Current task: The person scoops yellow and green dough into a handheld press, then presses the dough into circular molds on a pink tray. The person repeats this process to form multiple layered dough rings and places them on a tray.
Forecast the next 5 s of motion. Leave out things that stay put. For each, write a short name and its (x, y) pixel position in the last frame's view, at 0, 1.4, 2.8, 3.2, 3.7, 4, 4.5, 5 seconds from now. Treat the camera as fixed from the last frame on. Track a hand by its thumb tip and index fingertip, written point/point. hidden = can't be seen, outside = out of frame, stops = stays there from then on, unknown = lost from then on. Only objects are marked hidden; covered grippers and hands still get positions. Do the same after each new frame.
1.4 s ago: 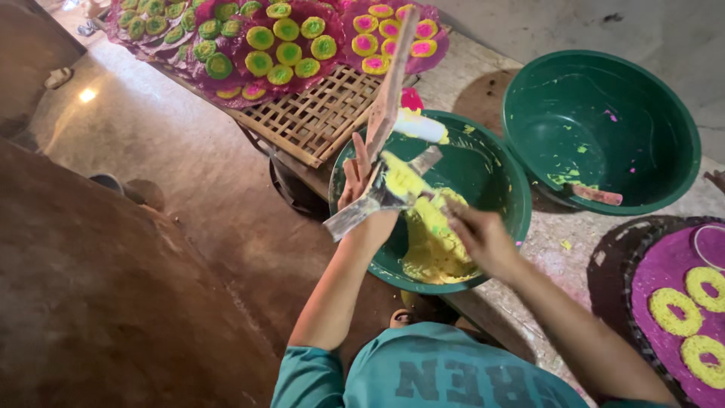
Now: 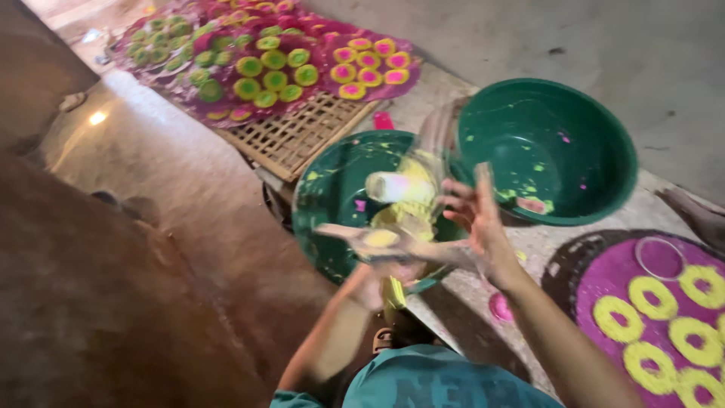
wooden dough press with brass barrel (yellow dough): (399, 221) outside (671, 316) (680, 303) (674, 328) outside outside outside
thin circular ring mold: (659, 257) (659, 257) (659, 257) (659, 257) (659, 257) (589, 333) (562, 310) (497, 322)
pink mat with dough rings: (663, 323) (679, 348) (684, 362) stops
round black woven tray: (655, 323) (672, 349) (671, 363) stops
left hand: (397, 273)/(406, 258) (620, 248)/(627, 245) (588, 228)/(611, 235) (604, 228)/(620, 234) (592, 245)/(620, 253) (612, 343)/(613, 283) (577, 339)/(583, 289) (509, 352)/(509, 297)
right hand: (480, 223)/(460, 181) outside (707, 365)/(676, 400) (711, 357)/(689, 368) (707, 377)/(690, 404) outside outside outside

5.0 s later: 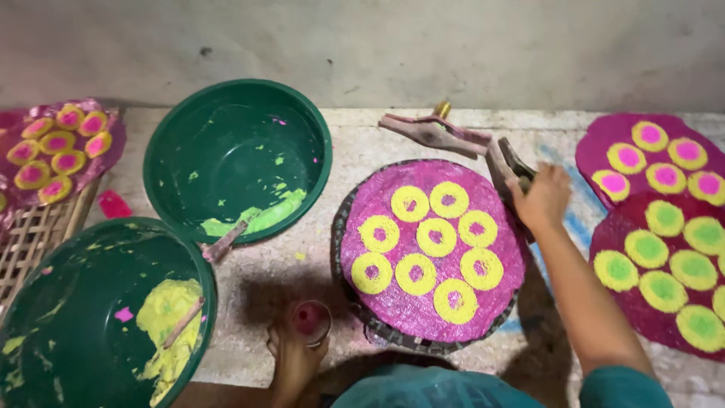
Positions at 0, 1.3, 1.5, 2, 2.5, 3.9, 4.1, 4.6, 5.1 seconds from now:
wooden dough press with brass barrel (yellow dough): (510, 176) (475, 155) stops
wooden dough press with brass barrel (green dough): (436, 131) (402, 243) (395, 250) (411, 216) (407, 207) (153, 324) (175, 233) (211, 159) (203, 156)
wooden spatula with green dough: (224, 241) (224, 241) (224, 241) (224, 241) (224, 241) (224, 241) (224, 241) (290, 199) (295, 214)
left hand: (329, 340)/(295, 300) (312, 209)/(324, 222) (307, 217)/(318, 229) (318, 183)/(329, 193) (325, 177)/(333, 187) outside/(109, 367) (126, 286)/(152, 269) (197, 182)/(200, 181) (184, 170)/(169, 159)
right hand: (502, 176)/(537, 162) (417, 253)/(422, 259) (407, 259)/(410, 263) (427, 227)/(435, 246) (416, 218)/(424, 221) (95, 273)/(71, 276) (161, 180)/(163, 148) (306, 199)/(312, 200) (313, 222)/(320, 222)

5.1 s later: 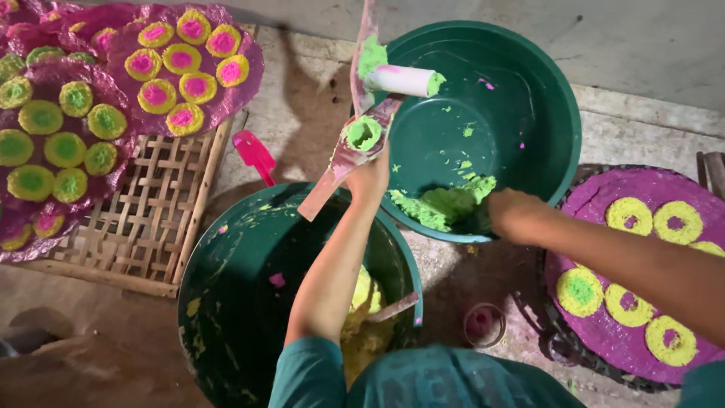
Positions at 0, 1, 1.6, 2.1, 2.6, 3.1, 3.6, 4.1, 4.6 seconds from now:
wooden dough press with brass barrel (green dough): (368, 108) (399, 247) (335, 255) (318, 166) (394, 145) (382, 119) (400, 237) (395, 265) (353, 182)
wooden spatula with green dough: (481, 206) (581, 290) (420, 328) (418, 254) (473, 198) (474, 223) (574, 283) (557, 308) (424, 273)
left hand: (385, 134)/(366, 115) (415, 271)/(419, 234) (355, 265)/(359, 240) (337, 202)/(332, 186) (413, 187)/(386, 134) (393, 171)/(391, 155) (424, 264)/(418, 232) (411, 289)/(414, 255) (367, 200)/(353, 160)
right hand: (504, 221)/(505, 220) (465, 301)/(452, 285) (512, 323)/(488, 301) (480, 281)/(456, 250) (495, 227)/(484, 199) (501, 238)/(493, 205) (476, 294)/(455, 274) (460, 311)/(445, 289) (446, 281)/(433, 249)

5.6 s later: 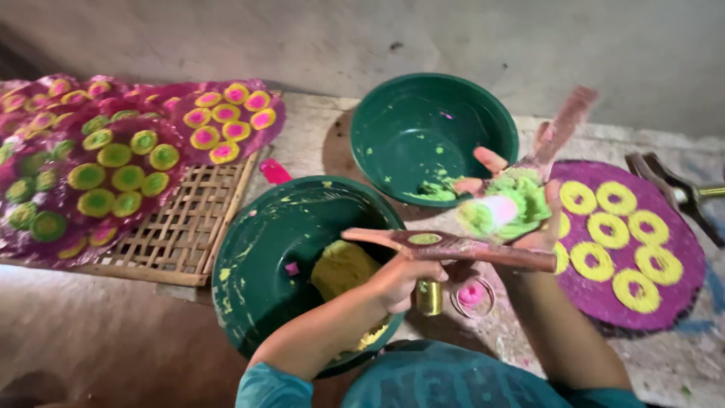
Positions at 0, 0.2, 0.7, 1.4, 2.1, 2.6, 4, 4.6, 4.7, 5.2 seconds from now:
wooden dough press with brass barrel (green dough): (470, 227) (510, 283) (678, 326) (701, 374) outside (631, 286) (634, 268) (624, 274) (637, 281) (679, 279)
pink mat with dough rings: (612, 244) (612, 244) (612, 244) (612, 244) (574, 251) (586, 242) stops
round black woven tray: (608, 249) (608, 249) (608, 249) (608, 249) (569, 254) (579, 245) stops
left hand: (445, 278)/(460, 249) (472, 299)/(483, 243) (621, 352)/(661, 342) (679, 396)/(670, 364) (509, 298)/(493, 280) (529, 215)/(573, 203) (541, 209)/(564, 199) (551, 209)/(576, 207) (566, 207)/(595, 204) (602, 206)/(623, 209)
right hand: (566, 184)/(495, 150) (634, 208)/(544, 184) outside/(692, 227) outside outside/(722, 323) outside/(653, 345) (700, 288)/(665, 321) (675, 308)/(668, 338) (684, 312)/(664, 334) outside/(717, 342)

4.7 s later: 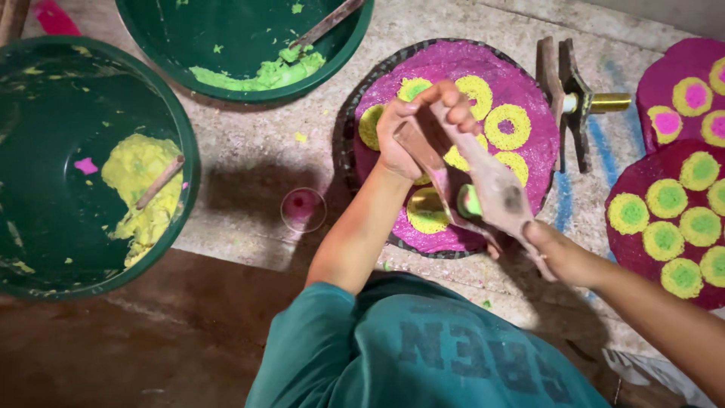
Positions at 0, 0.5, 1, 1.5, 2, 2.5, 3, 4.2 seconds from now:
wooden dough press with brass barrel (green dough): (485, 195) (529, 191) (546, 148) (529, 115) (586, 148) (574, 135) (566, 97) (516, 19)
left hand: (411, 104)/(446, 101) (469, 101)/(491, 106) (478, 49)/(505, 53) (453, 28)/(471, 35) (520, 49)/(541, 58) (523, 36)/(542, 50) (503, 2)/(521, 18) outside
right hand: (527, 221)/(507, 239) (568, 227)/(546, 249) (584, 181)/(548, 196) (559, 146)/(543, 176) (622, 181)/(594, 212) (601, 171)/(580, 195) (594, 127)/(571, 147) (555, 55)/(532, 59)

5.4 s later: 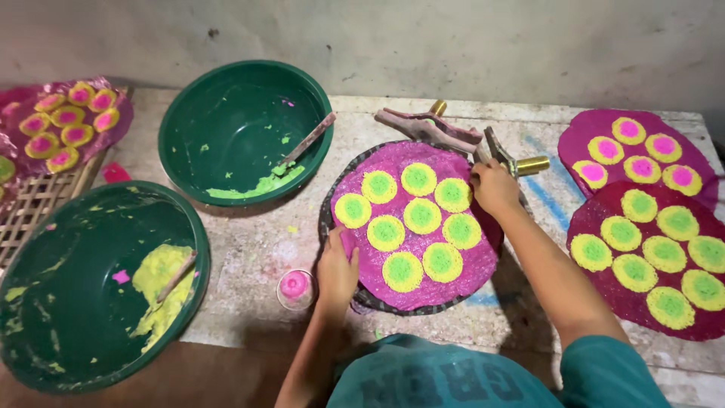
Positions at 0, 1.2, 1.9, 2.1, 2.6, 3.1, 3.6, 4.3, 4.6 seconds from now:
pink mat with dough rings: (416, 224) (654, 306) (673, 332) (659, 325) (654, 328) stops
plain pink mat: hidden (501, 194) (513, 215) (499, 215) (503, 218) (513, 223) (425, 195) (390, 232) (414, 228)
left hand: (356, 249)/(342, 232) (565, 235)/(583, 221) (499, 291)/(527, 261) (483, 293)/(501, 263) (489, 268)/(503, 256) (465, 255)/(469, 240) (352, 246)/(355, 215) (343, 257)/(313, 221) (360, 255)/(334, 220)
right hand: (471, 180)/(473, 174) outside (556, 337)/(566, 330) (563, 345)/(572, 342) (554, 353)/(561, 348) (547, 286)/(541, 275) (426, 285)/(417, 271) (461, 222)/(468, 218) (485, 217)/(493, 208)

